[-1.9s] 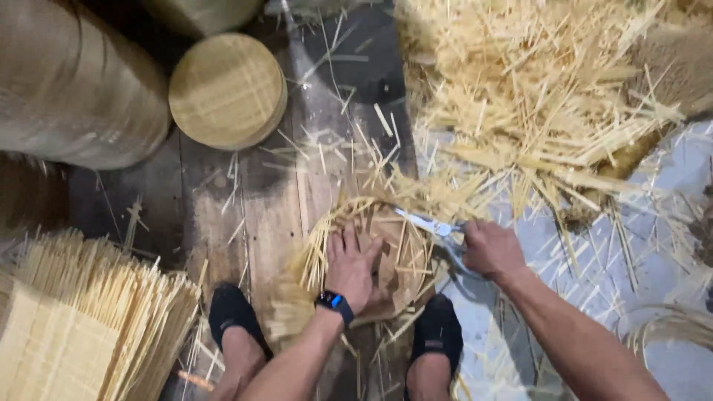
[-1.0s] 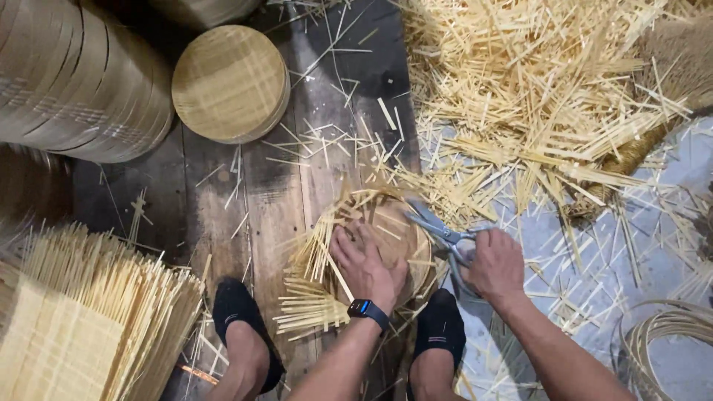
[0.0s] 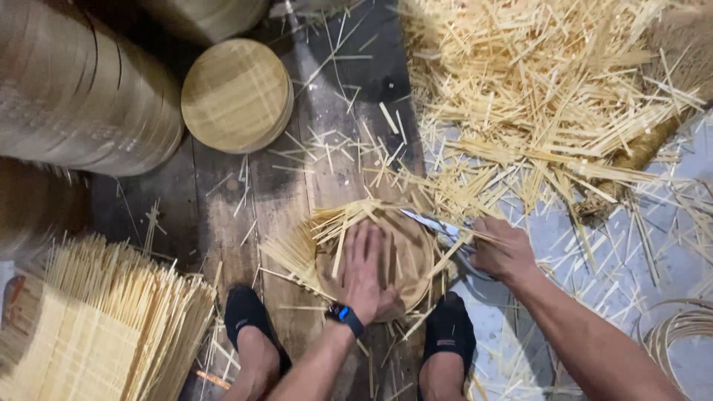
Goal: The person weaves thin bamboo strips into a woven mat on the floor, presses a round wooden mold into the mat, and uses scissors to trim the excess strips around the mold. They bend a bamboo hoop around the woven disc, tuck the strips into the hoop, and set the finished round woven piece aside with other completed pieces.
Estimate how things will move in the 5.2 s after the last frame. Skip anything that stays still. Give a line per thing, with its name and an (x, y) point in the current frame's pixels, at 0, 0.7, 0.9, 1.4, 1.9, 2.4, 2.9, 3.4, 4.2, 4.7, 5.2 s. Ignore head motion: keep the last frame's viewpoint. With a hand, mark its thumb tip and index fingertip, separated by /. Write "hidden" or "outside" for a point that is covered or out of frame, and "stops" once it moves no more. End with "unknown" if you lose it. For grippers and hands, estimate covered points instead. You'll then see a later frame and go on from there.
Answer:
large metal scissors: (455, 234) (441, 220) (456, 231) (448, 229) (441, 228) (446, 231) (458, 233) (454, 235) (522, 208) stops
round wooden mold: (381, 263) (381, 263) (374, 263) (371, 260) (375, 258) (374, 265) (377, 271) (375, 268) (387, 285) (386, 286) (377, 281)
round woven bamboo piece: (372, 260) (378, 256) (373, 255) (371, 256) (375, 258) (374, 265) (377, 271) (375, 268) (387, 285) (386, 286) (377, 281)
left hand: (399, 281)/(370, 224) (385, 285)/(373, 226) (376, 286)/(379, 230) (407, 272)/(380, 235) (390, 297)/(397, 247) (392, 295)/(398, 249) (394, 302)/(398, 243) (397, 302)/(401, 243) (404, 242)/(390, 219) (384, 228)/(372, 208) (325, 265)/(317, 263)
right hand: (469, 248)/(480, 235) (459, 235)/(474, 217) (464, 240)/(477, 229) (448, 238)/(461, 215) (450, 230)/(459, 210) (456, 240)/(455, 217) (462, 242)/(464, 227) (465, 243)/(465, 230) (434, 254)/(435, 252) (430, 258)/(446, 246) (444, 273)/(458, 261)

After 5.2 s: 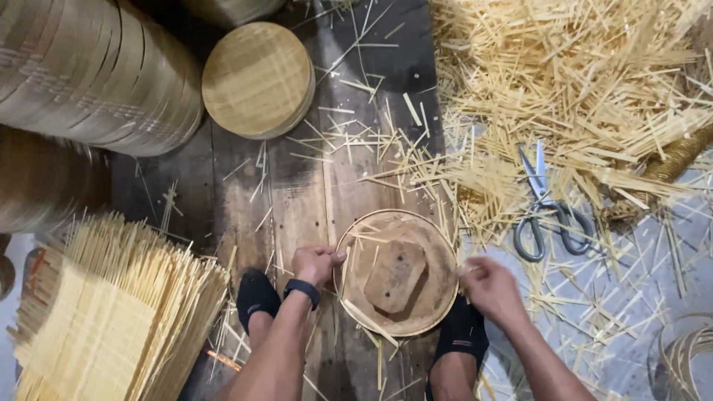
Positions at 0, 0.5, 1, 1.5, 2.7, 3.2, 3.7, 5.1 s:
round wooden mold: (396, 273) (396, 255) (392, 234) (440, 254) (412, 257) (409, 239) (427, 256) (392, 222)
round woven bamboo piece: (396, 273) (396, 255) (390, 234) (411, 237) (389, 237) (327, 132) (254, 68) (272, 64)
left hand: (344, 254)/(335, 252) (360, 290)/(368, 286) (352, 274)/(351, 274) (381, 229)/(378, 214) (453, 289)/(440, 254) (319, 198)/(325, 194) (274, 139)/(273, 114) unknown
right hand: (465, 269)/(479, 258) (444, 285)/(437, 291) (445, 269)/(459, 253) (466, 252)/(451, 250) (465, 285)/(446, 293) (462, 288)/(453, 289) (479, 306)/(468, 303) (447, 265)/(438, 267)

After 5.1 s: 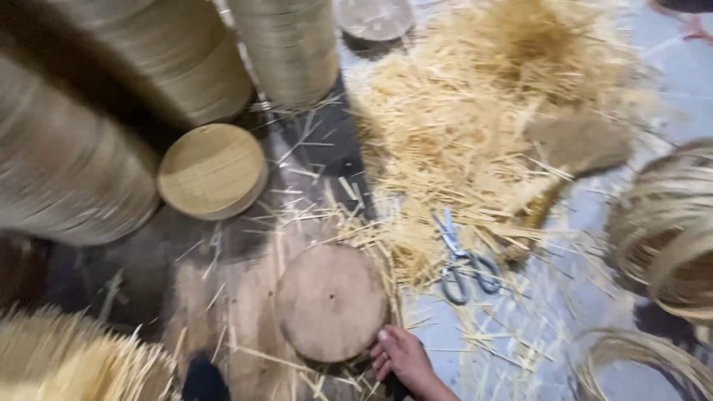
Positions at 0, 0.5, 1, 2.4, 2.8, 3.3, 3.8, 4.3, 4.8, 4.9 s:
round wooden mold: (332, 301) (351, 305) hidden hidden hidden hidden hidden hidden hidden hidden
thin bamboo hoop: hidden hidden hidden hidden hidden hidden outside (456, 268) (384, 325) (372, 342)
right hand: (384, 334)/(377, 339) (426, 319)/(402, 317) (413, 321)/(425, 313) (372, 327)/(388, 295) (374, 331)/(389, 300) (434, 327)/(446, 304) outside (480, 362)/(472, 348) (416, 274)/(422, 247) (426, 259)/(421, 260)

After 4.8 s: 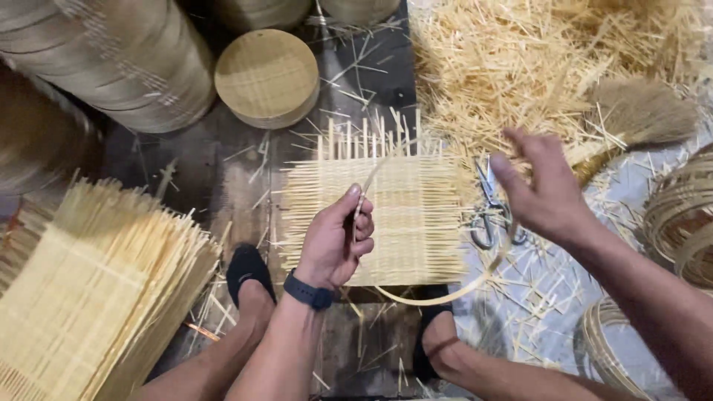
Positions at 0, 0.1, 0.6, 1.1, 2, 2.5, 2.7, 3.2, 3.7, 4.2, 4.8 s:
woven bamboo mat: (377, 221) (377, 221) (377, 221) (377, 221) (377, 221) (377, 221) (377, 221) (377, 221) (368, 207) (379, 195) (373, 194)
thin bamboo hoop: (435, 223) (416, 239) (414, 251) (399, 229) (358, 215) (359, 224) (361, 224) (360, 220) (367, 227) (374, 217) (369, 211)
left hand: (352, 192)/(366, 208) (340, 191)/(351, 211) (348, 205)/(338, 230) (325, 185)/(331, 204) (306, 217)/(303, 212) (308, 224)/(300, 216) (308, 225)/(303, 217) (306, 221)/(302, 217) (345, 189)/(341, 175) (365, 164)/(364, 159) (364, 157)/(355, 171)
right hand: (484, 174)/(490, 152) (489, 168)/(477, 172) (481, 175)/(476, 199) (483, 188)/(459, 207) (411, 215)/(416, 203) (413, 212)/(417, 207) (415, 211)/(419, 207) (415, 213)/(420, 209) (381, 239)/(394, 208) (351, 252)/(354, 229) (380, 156)/(378, 157)

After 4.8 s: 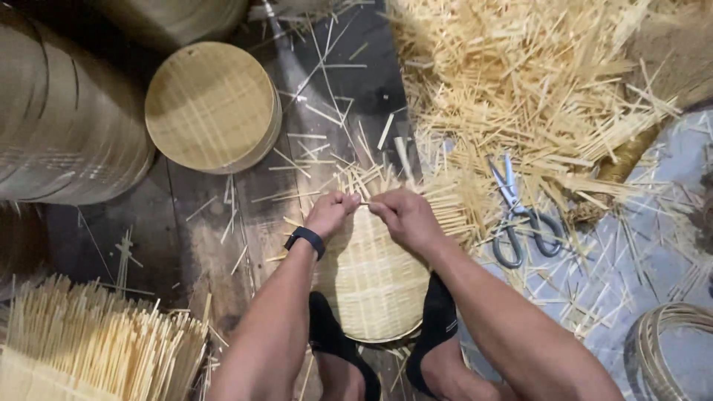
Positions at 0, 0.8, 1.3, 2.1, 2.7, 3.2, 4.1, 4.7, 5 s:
large metal scissors: (519, 213) (519, 213) (519, 213) (506, 233) (519, 300) (492, 280) (450, 251) (458, 256) (440, 239)
round wooden mold: hidden hidden hidden (377, 277) (374, 281) (384, 272) (384, 294) (379, 304) (388, 298)
woven bamboo mat: (373, 262) (374, 278) (365, 288) (372, 270) (380, 285) (389, 276) (386, 295) (370, 303) (375, 297)
thin bamboo hoop: (373, 273) (374, 279) (365, 288) hidden hidden hidden hidden hidden hidden
left hand: (358, 197)/(351, 213) (322, 218)/(321, 234) (350, 253)/(325, 243) (423, 285)/(368, 246) (376, 335)/(387, 277) (397, 293)/(364, 246) (394, 311)/(371, 250) (400, 316)/(379, 259) (419, 306)/(363, 257)
right hand: (375, 209)/(373, 207) (409, 209)/(413, 225) (564, 240)/(565, 239) (505, 250)/(515, 245) (524, 316)/(528, 314) (486, 297)/(499, 274) (457, 261)/(477, 244) (470, 259)/(474, 249) (453, 259)/(465, 239)

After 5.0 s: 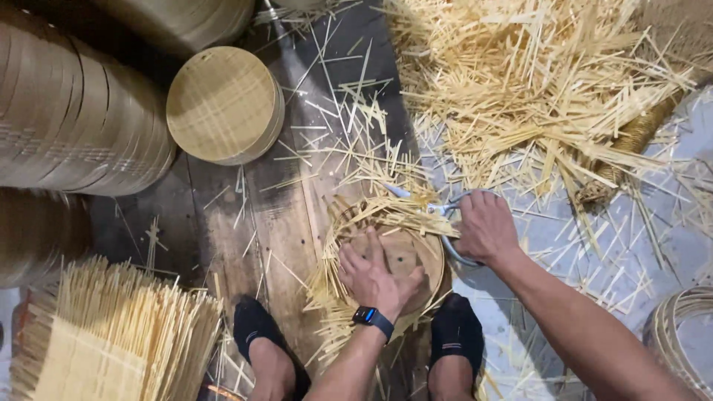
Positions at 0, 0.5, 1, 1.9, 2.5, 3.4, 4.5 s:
large metal scissors: (439, 211) (456, 214) (446, 222) (449, 216) (425, 209) (440, 226) (544, 192)
round wooden mold: (390, 265) (384, 269) (377, 266) (378, 268) (373, 264) (371, 271) (377, 265)
left hand: (420, 274)/(366, 228) (400, 297)/(384, 236) (404, 283)/(358, 239) (385, 292)/(372, 235) (409, 280)/(377, 241) (392, 309)/(398, 265) (353, 215)/(344, 200)
right hand: (455, 232)/(467, 212) (475, 227)/(481, 216) (475, 229)/(482, 218) (465, 234)/(471, 216) (454, 220)/(458, 206) (471, 227)/(463, 212) (437, 254)/(453, 205)

